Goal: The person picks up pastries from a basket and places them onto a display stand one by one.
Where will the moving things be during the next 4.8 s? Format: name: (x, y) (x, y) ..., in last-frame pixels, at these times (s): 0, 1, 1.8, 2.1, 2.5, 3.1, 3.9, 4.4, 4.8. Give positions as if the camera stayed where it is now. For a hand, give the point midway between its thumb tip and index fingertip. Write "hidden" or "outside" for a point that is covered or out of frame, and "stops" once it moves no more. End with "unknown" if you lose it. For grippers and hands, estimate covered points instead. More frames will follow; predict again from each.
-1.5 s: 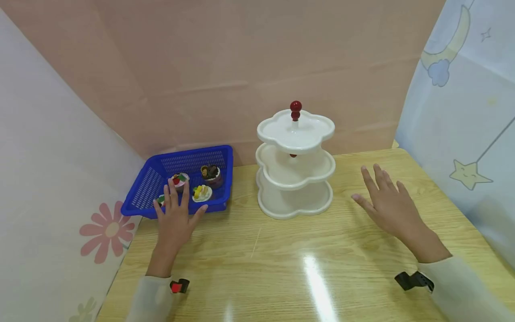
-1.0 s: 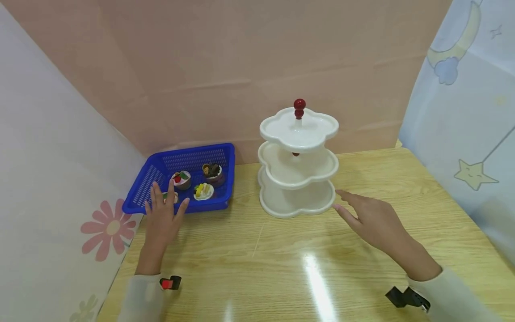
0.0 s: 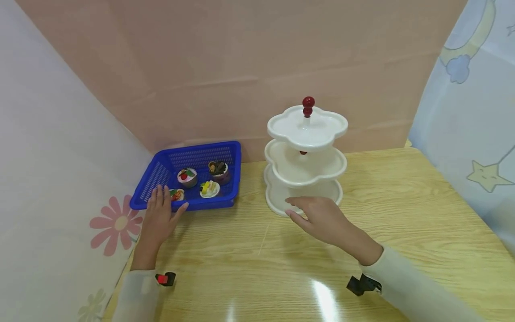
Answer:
left hand: (176, 197) (155, 195) (138, 197) (139, 197) (139, 197) (139, 198) (141, 195) (147, 189) (148, 191)
right hand: (290, 209) (237, 199) (235, 196) (235, 196) (234, 197) (234, 197) (235, 198) (222, 186) (214, 187)

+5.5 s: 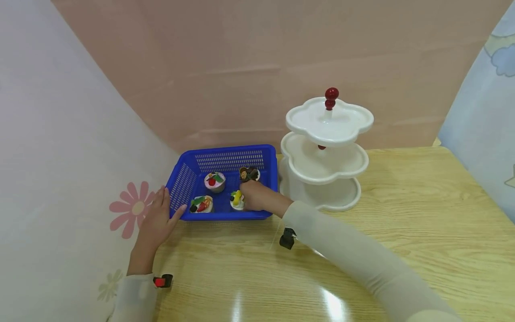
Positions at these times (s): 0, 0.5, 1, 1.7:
cream cup cake with yellow fruit: (238, 200) (236, 199) (236, 187) (263, 150)
right hand: (245, 206) (242, 206) (238, 193) (266, 153)

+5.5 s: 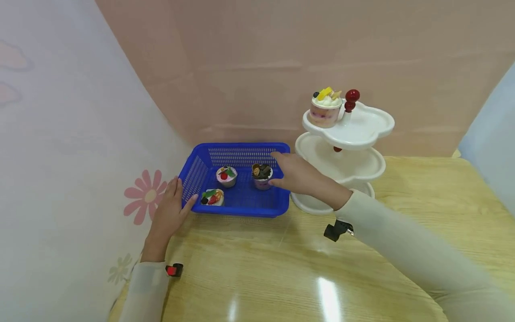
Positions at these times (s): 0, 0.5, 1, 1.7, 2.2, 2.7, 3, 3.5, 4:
chocolate-topped cup cake: (262, 175) (262, 175) (260, 174) (258, 174) (255, 174) (257, 174) (268, 171) (306, 161) (348, 135)
right hand: (274, 167) (267, 169) (264, 168) (263, 180) (259, 180) (258, 179) (268, 175) (307, 164) (348, 137)

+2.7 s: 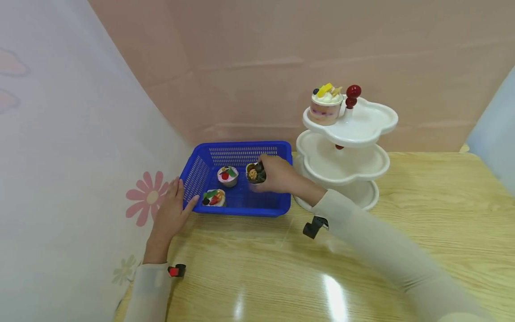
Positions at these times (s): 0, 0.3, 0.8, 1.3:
chocolate-topped cup cake: (257, 174) (267, 172) (304, 161) (347, 134)
right hand: (258, 179) (268, 175) (307, 164) (349, 136)

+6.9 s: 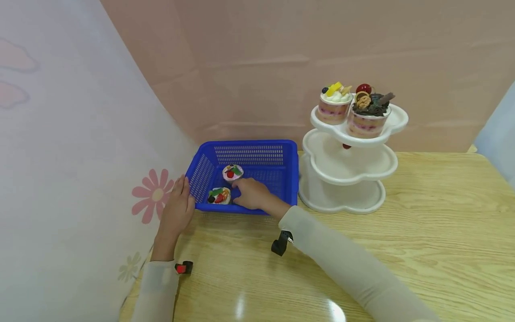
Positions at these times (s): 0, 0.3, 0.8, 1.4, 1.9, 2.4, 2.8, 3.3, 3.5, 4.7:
fruit cake with strawberry and green leaf: (219, 196) (219, 196) (219, 196) (219, 196) (218, 195) (219, 195) (219, 194) (220, 194) (221, 193) (244, 183)
right hand: (235, 195) (232, 195) (230, 194) (227, 196) (228, 199) (228, 200) (228, 200) (227, 201) (227, 201) (251, 188)

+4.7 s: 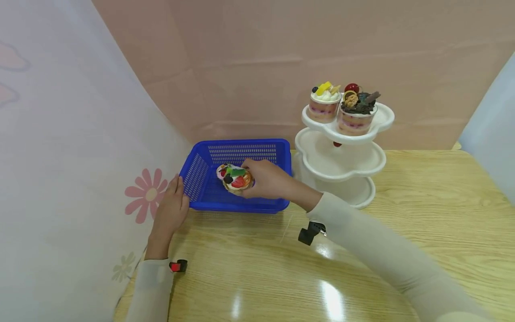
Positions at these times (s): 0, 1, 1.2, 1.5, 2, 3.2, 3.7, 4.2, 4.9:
fruit cake with strawberry and green leaf: (237, 181) (281, 181) (290, 178) (311, 170) (333, 167) (332, 159) (329, 158) stops
right hand: (244, 185) (287, 186) (298, 183) (318, 178) (338, 173) (336, 158) (334, 156) (332, 156) (347, 160)

